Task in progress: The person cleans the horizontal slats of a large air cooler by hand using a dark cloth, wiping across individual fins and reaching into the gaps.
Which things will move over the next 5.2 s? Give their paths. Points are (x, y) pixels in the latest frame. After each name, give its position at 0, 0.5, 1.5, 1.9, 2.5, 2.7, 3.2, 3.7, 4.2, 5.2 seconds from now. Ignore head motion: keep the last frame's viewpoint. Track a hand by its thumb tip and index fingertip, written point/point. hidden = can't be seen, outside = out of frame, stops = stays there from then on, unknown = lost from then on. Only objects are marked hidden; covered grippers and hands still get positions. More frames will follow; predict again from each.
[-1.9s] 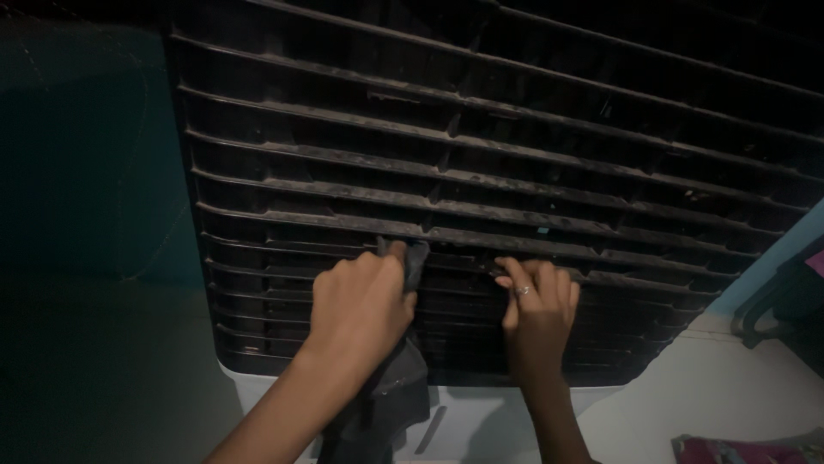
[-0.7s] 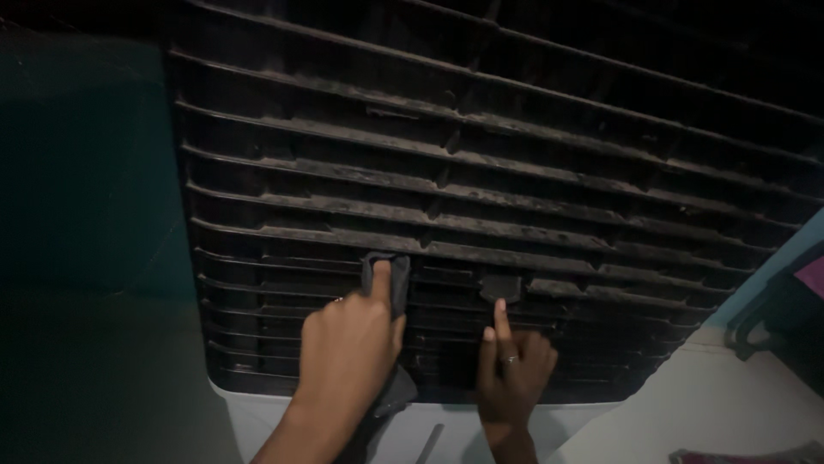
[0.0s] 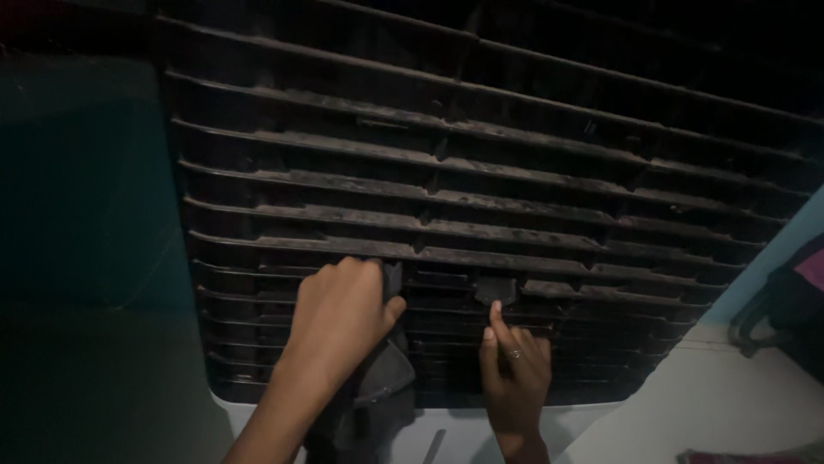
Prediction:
dark gray cloth: (380, 371) (372, 384) (375, 380) (375, 383) (414, 382) (437, 368) (442, 387) (530, 377) (522, 317) (479, 360)
left hand: (397, 309)/(371, 302) (388, 325)/(387, 266) (403, 322)/(395, 281) (396, 335)/(394, 283) (439, 355)/(433, 296) (458, 344)/(452, 284) (400, 308)/(414, 304) (455, 364)/(464, 345) (444, 304)/(449, 257) (383, 291)/(379, 278)
right hand: (487, 331)/(491, 306) (490, 330)/(494, 305) (488, 329)/(494, 302) (485, 329)/(490, 304) (484, 342)/(486, 317) (446, 392)/(454, 359) (538, 397)/(531, 379) (530, 355)/(518, 341) (509, 324)/(539, 292) (462, 331)/(475, 320)

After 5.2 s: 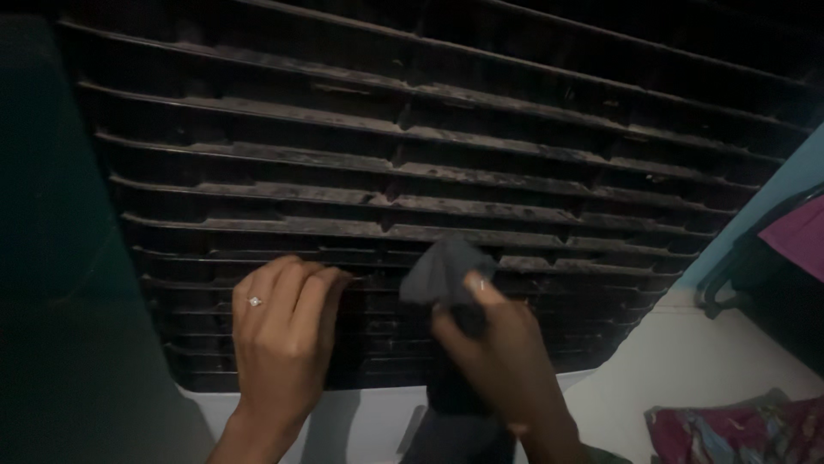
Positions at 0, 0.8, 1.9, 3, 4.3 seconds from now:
dark gray cloth: (451, 348) (426, 351) (417, 363) (566, 369) (536, 363)
left hand: (342, 281)/(336, 267) (230, 294)/(227, 292) (274, 356)/(293, 277) (364, 290)/(379, 249) (359, 282)/(362, 250)
right hand: (432, 319)/(445, 306) (402, 298)/(405, 290) (404, 302)/(444, 266) (560, 303)/(568, 296) (520, 311)/(545, 292)

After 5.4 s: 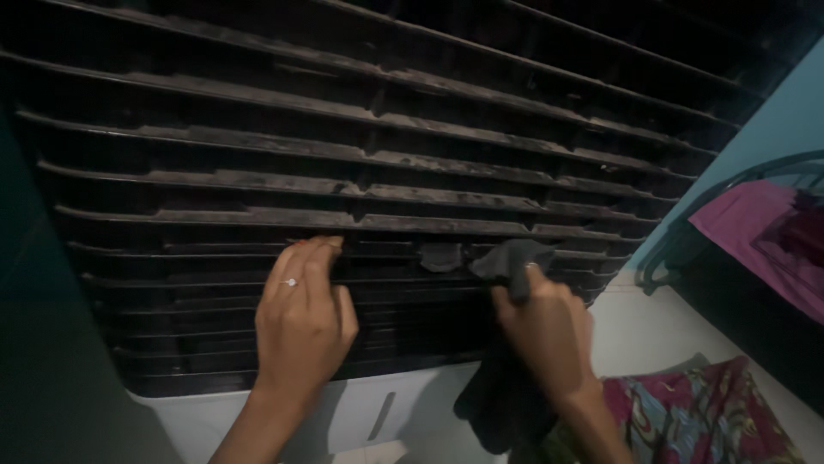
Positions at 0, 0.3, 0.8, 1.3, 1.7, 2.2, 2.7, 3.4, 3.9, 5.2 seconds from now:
dark gray cloth: (505, 348) (496, 340) (507, 344) (495, 336) (489, 346) (472, 377) (454, 389) (548, 386) (590, 376) (593, 361)
left hand: (326, 278)/(331, 244) (326, 279)/(328, 245) (324, 281)/(328, 247) (326, 280)/(327, 245) (330, 283)/(328, 242) (346, 307)/(342, 256) (433, 349)/(444, 321) (452, 392)/(468, 384) (447, 375)/(461, 341) (430, 305)/(434, 258)
right hand: (493, 297)/(513, 284) (478, 279)/(480, 279) (493, 300)/(506, 287) (483, 280)/(488, 284) (472, 300)/(497, 269) (470, 337)/(474, 330) (481, 363)/(471, 339) (576, 350)/(561, 301) (613, 317)/(615, 286) (598, 285)/(608, 255)

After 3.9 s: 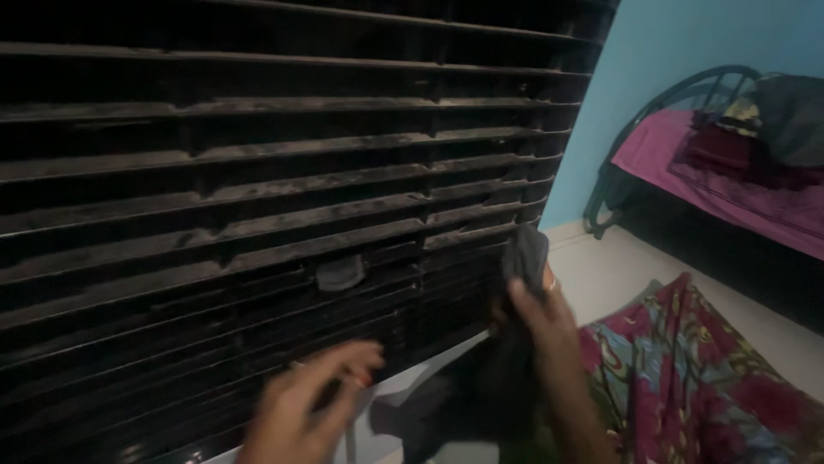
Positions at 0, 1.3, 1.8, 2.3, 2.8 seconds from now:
dark gray cloth: (505, 348) (519, 330) (533, 325) (510, 344) (494, 337)
left hand: (362, 385)/(374, 346) (332, 318)/(324, 270) (331, 321)/(325, 271) (329, 313)/(323, 269) (329, 320)/(322, 271)
right hand: (511, 286)/(516, 253) (508, 255)/(512, 223) (542, 253)/(546, 229) (506, 271)/(511, 242) (494, 268)/(500, 240)

